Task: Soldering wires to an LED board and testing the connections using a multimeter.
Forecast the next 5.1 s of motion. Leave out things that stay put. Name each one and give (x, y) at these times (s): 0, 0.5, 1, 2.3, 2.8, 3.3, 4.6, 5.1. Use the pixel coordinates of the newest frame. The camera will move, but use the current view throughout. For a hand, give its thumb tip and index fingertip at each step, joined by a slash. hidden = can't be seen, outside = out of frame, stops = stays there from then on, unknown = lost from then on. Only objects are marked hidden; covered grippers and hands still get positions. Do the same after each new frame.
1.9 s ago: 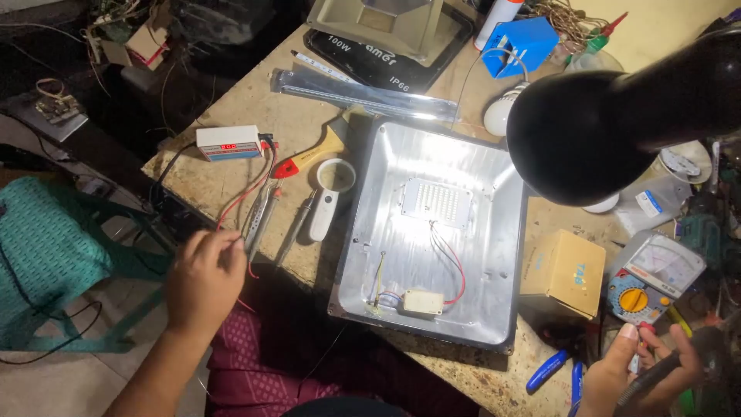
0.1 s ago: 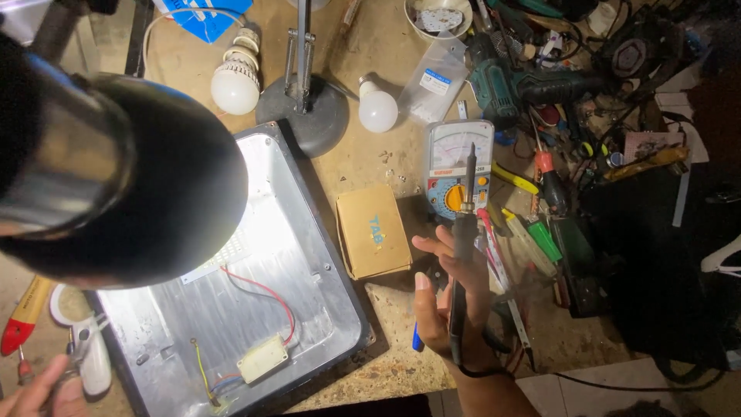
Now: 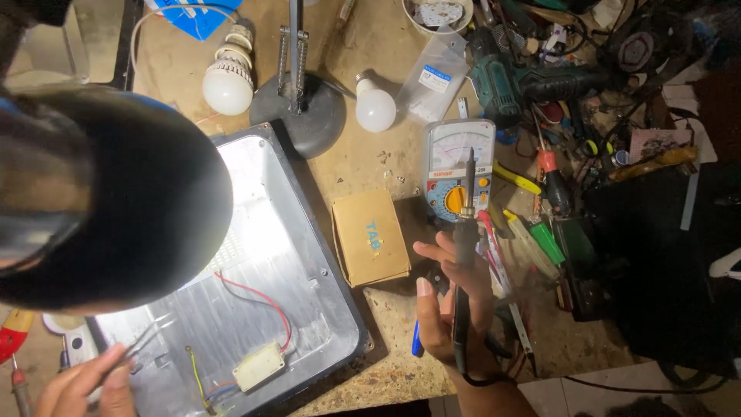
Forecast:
soldering iron: (465, 253) (452, 201) (438, 210) (621, 290) (598, 311) (554, 351) hidden hidden
metal tweezers: (127, 354) (286, 266) (292, 270) hidden hidden hidden hidden hidden
red test probe: (20, 388) (20, 388) (20, 388) (20, 388) (20, 388) (3, 405) (157, 332) (160, 325)
black test probe: (76, 397) (76, 397) (76, 397) (76, 397) (76, 397) (59, 370) (238, 298) (233, 295)
left hand: (119, 365)/(114, 346) (268, 282)/(270, 265) (272, 285)/(279, 267) (418, 396)/(415, 392) outside outside (154, 347)/(142, 324) (155, 336)/(145, 315)
right hand: (428, 283)/(443, 267) (431, 277)/(447, 254) (428, 277)/(441, 256) (681, 303)/(673, 294) unknown

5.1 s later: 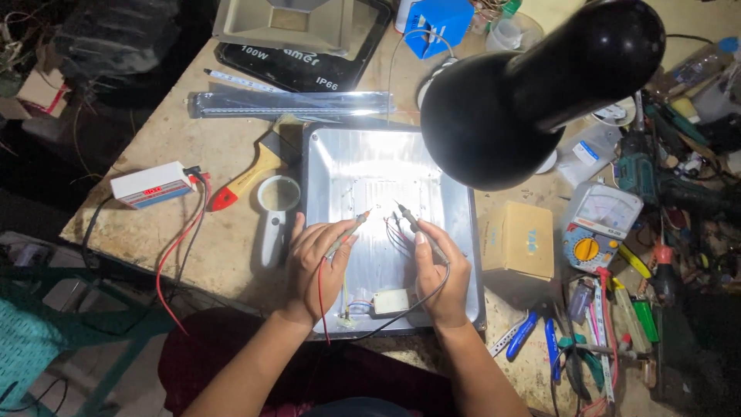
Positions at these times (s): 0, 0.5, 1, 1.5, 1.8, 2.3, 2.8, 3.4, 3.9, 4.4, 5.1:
right hand: (420, 240)/(412, 223) (415, 240)/(409, 226) (413, 238)/(409, 224) (410, 238)/(407, 224) (409, 240)/(406, 224) stops

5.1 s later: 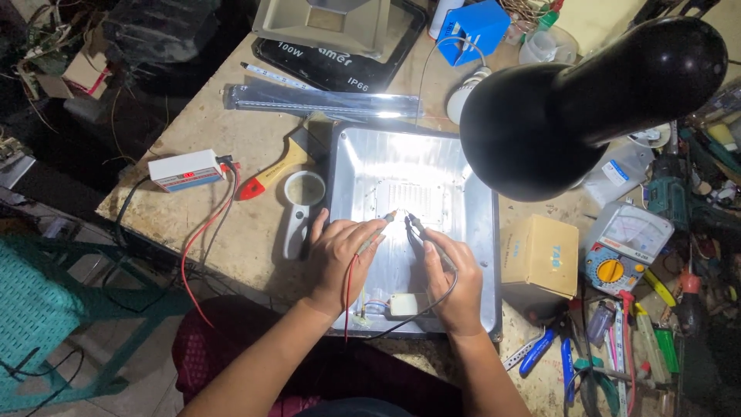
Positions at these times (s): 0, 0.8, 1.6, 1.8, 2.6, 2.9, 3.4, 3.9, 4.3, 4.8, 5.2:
red test probe: (373, 235) (534, 302) (540, 306) (539, 307) (544, 312) (543, 312) (540, 311) (540, 311) (543, 312) (537, 312) (367, 324)
black test probe: (432, 241) (589, 335) (602, 334) (600, 334) (597, 332) (597, 332) (596, 334) (596, 333) (596, 333) (607, 341) (484, 362)
left hand: (380, 239)/(383, 224) (537, 305)/(544, 285) (536, 314)/(547, 290) (533, 312)/(547, 290) (540, 313)/(552, 291) (539, 313)/(550, 291) (536, 317)/(546, 292) (535, 314)/(548, 291) (539, 313)/(549, 291) (532, 312)/(544, 291) (377, 318)/(378, 293)
right hand: (426, 246)/(423, 231) (580, 318)/(596, 298) (600, 312)/(591, 298) (597, 312)/(590, 298) (595, 312)/(589, 299) (595, 312)/(589, 299) (595, 316)/(588, 305) (595, 315)/(589, 302) (594, 315)/(588, 301) (602, 319)/(596, 307) (468, 352)/(470, 338)

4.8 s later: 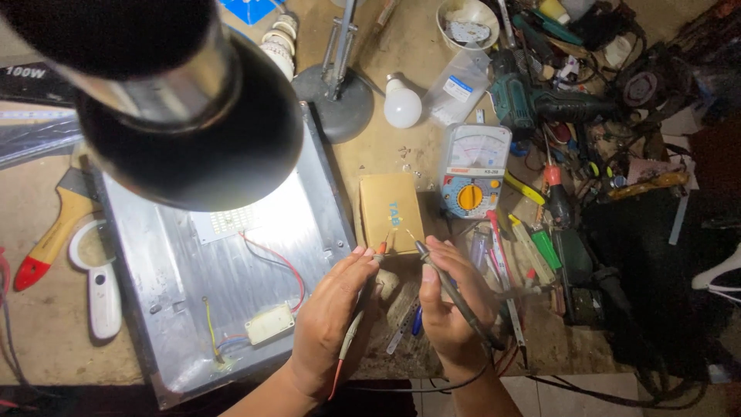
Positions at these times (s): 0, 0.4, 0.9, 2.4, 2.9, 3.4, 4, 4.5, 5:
metal tweezers: hidden hidden hidden hidden hidden hidden (361, 331) (362, 269) (376, 237)
red test probe: (365, 295) (139, 412) outside (31, 348) stops
black test probe: (452, 290) (301, 392) (25, 333) (72, 331) stops
left hand: (364, 295)/(372, 266) (156, 398)/(145, 368) outside outside/(182, 400) unknown
right hand: (432, 274)/(430, 260) (283, 384)/(278, 369) (49, 331)/(28, 328) (431, 336)/(424, 318) (395, 326)/(412, 318) (413, 320)/(416, 321) (391, 314)/(387, 311) (413, 325)/(410, 309) (413, 330)/(411, 316)

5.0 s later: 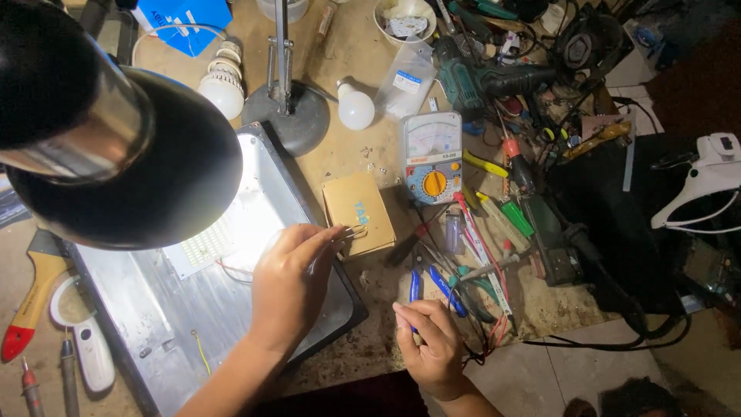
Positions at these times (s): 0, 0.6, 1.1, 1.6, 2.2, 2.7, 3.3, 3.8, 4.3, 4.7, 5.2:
soldering iron: (577, 237) (577, 237) (577, 237) (587, 236) (481, 277) (259, 242) (273, 248) (269, 251) (260, 250) stops
metal tweezers: (345, 236) (344, 236) (345, 233) (186, 274) (172, 269) (176, 266) (178, 262) stops
left hand: (337, 245)/(342, 231) (341, 243)/(341, 230) (336, 242)/(337, 236) (179, 283)/(183, 273) (164, 274)/(165, 265) (170, 273)/(172, 264) stops
right hand: (400, 317)/(395, 304) (399, 316)/(394, 303) (500, 298)/(501, 281) (617, 263)/(611, 252) (507, 299)/(480, 292) (269, 245)/(276, 244) (286, 248)/(294, 275) (282, 252)/(300, 288) (267, 250)/(270, 248) (268, 250)/(281, 281) (262, 251)/(263, 245)

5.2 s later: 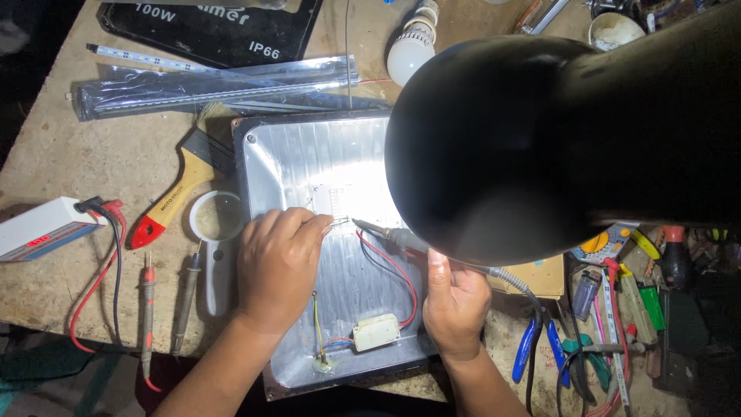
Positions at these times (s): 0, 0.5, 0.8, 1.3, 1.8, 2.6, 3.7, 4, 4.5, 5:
soldering iron: (426, 248) (426, 248) (426, 247) (426, 246) (431, 247) (425, 246) (541, 301) (562, 317) (520, 334) (491, 390)
metal tweezers: (335, 222) (335, 223) (335, 222) (335, 221) (335, 221) (335, 222) (335, 220) (331, 219) (244, 348) (279, 379)
floodlight housing with LED board: (352, 248) (352, 248) (352, 248) (352, 248) (352, 248) (352, 248) (352, 248) (352, 248) (358, 244) (367, 265)
left hand: (323, 230)/(329, 222) (323, 229)/(329, 221) (324, 229)/(330, 220) (322, 230)/(329, 221) (323, 228)/(329, 220) (324, 228)/(330, 220) (323, 227)/(329, 219) (322, 231)/(327, 215) (264, 338)/(250, 323) (316, 383)/(297, 379)
right hand: (435, 253)/(424, 242) (435, 254)/(429, 291) (435, 254)/(422, 268) (436, 254)/(425, 283) (444, 256)/(433, 284) (435, 252)/(426, 242) (553, 328)/(568, 307) (556, 355)/(590, 332) (476, 367)/(502, 363) (442, 408)/outside

